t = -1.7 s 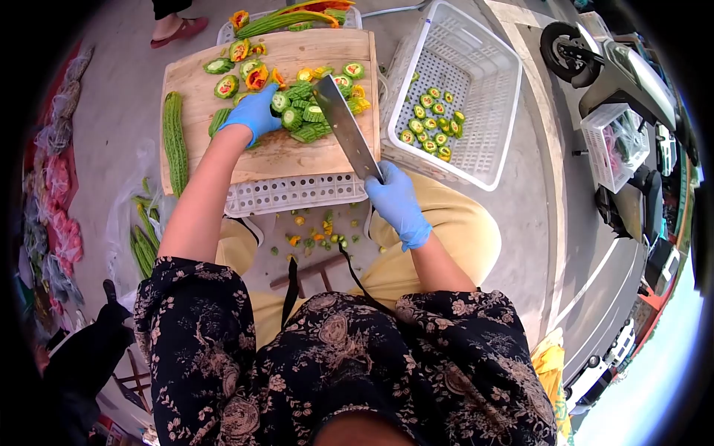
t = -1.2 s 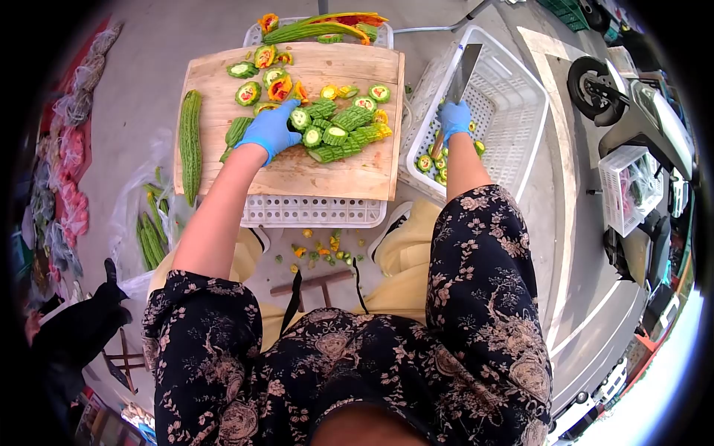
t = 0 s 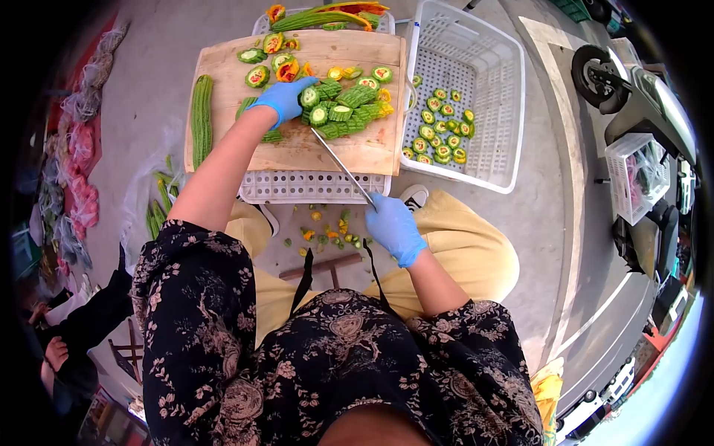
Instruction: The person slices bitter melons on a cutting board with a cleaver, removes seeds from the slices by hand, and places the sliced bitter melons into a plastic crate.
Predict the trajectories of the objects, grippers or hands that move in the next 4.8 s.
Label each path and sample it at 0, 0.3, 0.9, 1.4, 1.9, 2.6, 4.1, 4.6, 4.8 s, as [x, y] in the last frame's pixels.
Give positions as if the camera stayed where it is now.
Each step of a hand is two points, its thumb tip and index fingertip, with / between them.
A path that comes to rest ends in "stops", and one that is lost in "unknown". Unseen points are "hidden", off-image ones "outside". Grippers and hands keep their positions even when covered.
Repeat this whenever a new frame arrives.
steel cleaver with wooden handle: [346, 169] [381, 145] [403, 122] [364, 130] [451, 76] [379, 58] [356, 111] [343, 108] [327, 97]
pile of bitter melon slices: [340, 107] [386, 89] [473, 115] hidden hidden hidden hidden hidden hidden
short bitter melon piece: [272, 103] [272, 103] [272, 103] [272, 103] [272, 103] [258, 111] [332, 117] stops
left hand: [293, 108]/[319, 78] [330, 78]/[368, 56] [369, 49]/[381, 38] [221, 148]/[221, 139] [351, 67]/[349, 52] [281, 96]/[275, 85] [329, 121]/[323, 114] stops
right hand: [371, 206]/[370, 203] [399, 182]/[395, 180] [410, 166]/[407, 165] [379, 178]/[378, 182] [448, 102]/[447, 105] [392, 92]/[388, 98] [388, 141]/[393, 146] [376, 136]/[384, 140] [354, 124]/[361, 129]

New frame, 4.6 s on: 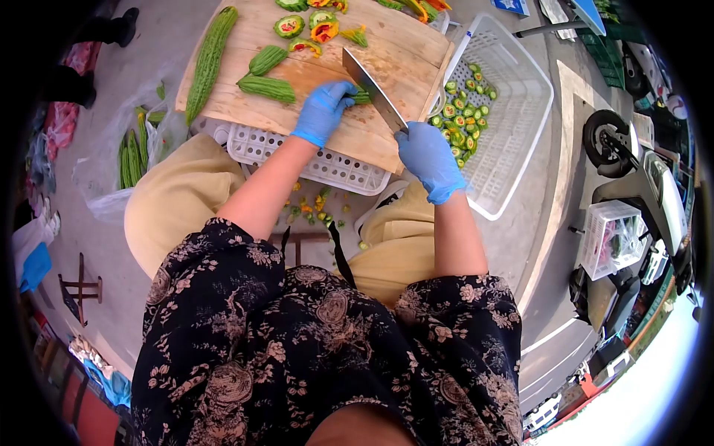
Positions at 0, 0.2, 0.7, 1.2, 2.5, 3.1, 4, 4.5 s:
steel cleaver with wooden handle: [375, 93] [360, 74] [372, 91] [359, 83] [365, 83] [363, 90] [395, 67] [405, 84]
short bitter melon piece: [355, 97] [357, 95] [354, 93] [358, 93] [352, 112] [357, 112] [339, 101] [346, 123]
left hand: [349, 99]/[351, 90] [352, 100]/[351, 92] [346, 99]/[350, 91] [345, 101]/[351, 94] [351, 111]/[353, 112] [360, 106]/[360, 114] [344, 92]/[338, 87] [351, 182]/[348, 179]
right hand: [399, 133]/[404, 139] [380, 113]/[384, 119] [397, 133]/[402, 139] [383, 124]/[389, 131] [382, 127]/[386, 133] [392, 132]/[393, 136] [394, 118]/[393, 126] [404, 130]/[408, 140]

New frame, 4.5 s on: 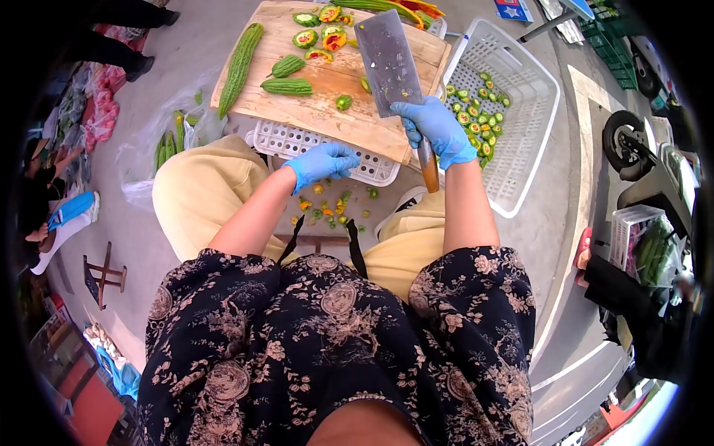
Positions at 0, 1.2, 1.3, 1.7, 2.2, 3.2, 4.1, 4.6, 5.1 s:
steel cleaver with wooden handle: [390, 67] [368, 65] [368, 68] [385, 76] [381, 80] [361, 73] [356, 69] [360, 65] [348, 69]
long bitter melon half: [287, 86] [287, 89] [309, 89] [362, 90] [357, 89] [353, 88] [349, 87] stops
left hand: [355, 162]/[354, 163] [279, 96]/[281, 84] [302, 101]/[302, 90] [354, 97]/[350, 85] [343, 94]/[342, 84] [342, 94]/[342, 84] [339, 92]/[337, 83] stops
right hand: [395, 107]/[400, 115] [386, 102]/[391, 109] [389, 106]/[392, 112] [407, 112]/[413, 118] [408, 113]/[416, 116] [387, 106]/[396, 110] [380, 102]/[386, 106] [380, 99]/[389, 105] [368, 103]/[376, 107]

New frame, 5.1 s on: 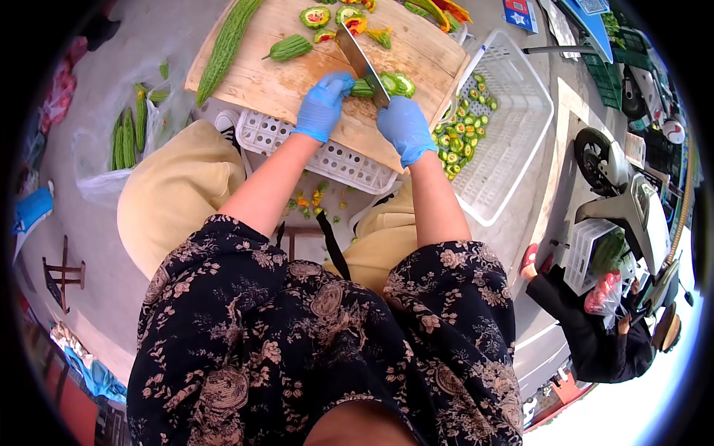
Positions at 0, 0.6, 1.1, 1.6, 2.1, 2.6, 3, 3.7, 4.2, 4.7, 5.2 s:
steel cleaver with wooden handle: [364, 67] [371, 74] [366, 66] [351, 82] [377, 80] [364, 75] [361, 78] [460, 81] [383, 75] [379, 83] [381, 82]
long bitter melon half: [359, 87] [359, 87] [362, 86] [343, 103] [331, 93] [333, 77] [334, 82] hidden hidden hidden hidden
bitter melon end with stem: [290, 48] [290, 48] [290, 48] [290, 48] [290, 48] [290, 48] [290, 48] [290, 48] [354, 96] stops
left hand: [344, 89]/[352, 81] [346, 91]/[348, 85] [352, 92]/[351, 76] [335, 107]/[332, 96] [326, 97]/[323, 86] [322, 85]/[310, 72] [329, 86]/[322, 75] [401, 76]/[417, 56] [347, 103]/[346, 80] [339, 100]/[336, 88] [337, 95]/[332, 88]
right hand: [381, 111]/[388, 115] [390, 118]/[397, 122] [385, 112]/[387, 114] [378, 128]/[379, 127] [397, 127]/[394, 124] [384, 118]/[385, 120] [382, 121]/[384, 124] [448, 117]/[440, 122] [400, 121]/[400, 125] [398, 126]/[401, 132] [402, 122]/[404, 129]

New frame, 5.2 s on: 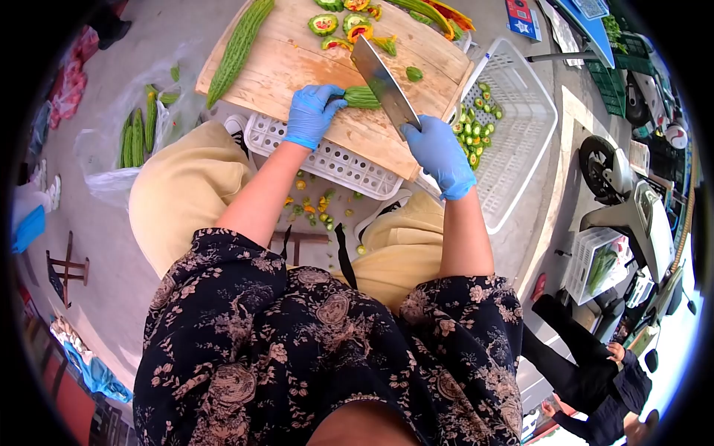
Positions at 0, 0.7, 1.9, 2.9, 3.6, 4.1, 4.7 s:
steel cleaver with wooden handle: [386, 87] [366, 75] [372, 70] [350, 77] [350, 85] [337, 85] [347, 90]
bitter melon end with stem: [360, 97] [358, 98] [355, 98] [352, 99] [347, 100] [338, 97] [341, 94]
right hand: [407, 126]/[409, 134] [381, 116]/[387, 120] [387, 117]/[392, 122] [369, 121]/[375, 124] [377, 129]/[381, 132] [365, 131]/[366, 132] [373, 134]/[372, 134]

